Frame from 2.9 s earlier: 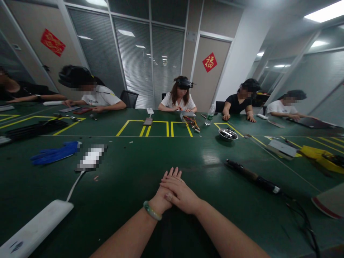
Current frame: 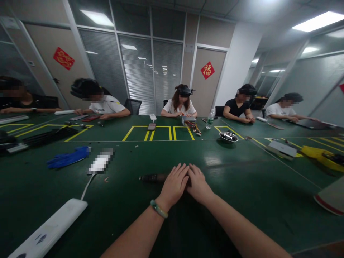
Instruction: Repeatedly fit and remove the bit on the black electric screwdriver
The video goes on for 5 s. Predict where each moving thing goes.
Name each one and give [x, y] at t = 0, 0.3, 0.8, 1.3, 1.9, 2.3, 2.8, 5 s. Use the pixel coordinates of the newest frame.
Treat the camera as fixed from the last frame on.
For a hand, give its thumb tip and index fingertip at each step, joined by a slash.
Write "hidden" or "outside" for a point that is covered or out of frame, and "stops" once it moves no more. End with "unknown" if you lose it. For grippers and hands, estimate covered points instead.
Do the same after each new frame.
black corded electric screwdriver: [166, 178] [169, 177] [172, 176] [174, 175] [172, 175] [171, 176] [170, 176] [246, 171]
left hand: [188, 178]/[191, 168] [191, 183]/[195, 177] [192, 181]/[193, 178] [193, 179]/[194, 178] [194, 180]/[194, 179] [194, 180]/[194, 179] [193, 179]/[193, 179] [183, 184]/[189, 170]
right hand: [188, 182]/[185, 169] [208, 198]/[209, 197] [198, 173]/[199, 175] [200, 177]/[198, 177] [200, 177]/[198, 177] [200, 179]/[198, 178] [198, 179]/[196, 179] [173, 186]/[167, 180]

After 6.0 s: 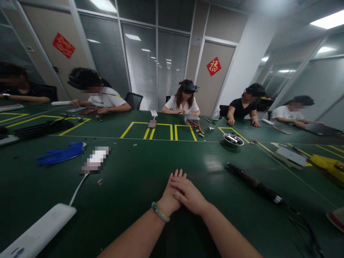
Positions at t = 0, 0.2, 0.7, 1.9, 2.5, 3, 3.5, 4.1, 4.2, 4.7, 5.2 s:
black corded electric screwdriver: [254, 183] [254, 183] [255, 182] [190, 189] [168, 192] [166, 191] [169, 190] stops
right hand: [178, 191]/[172, 181] [221, 169]/[222, 161] [267, 182]/[267, 188] [200, 179]/[200, 186] [206, 205]/[209, 201] [198, 202]/[199, 205] [204, 193]/[203, 192] stops

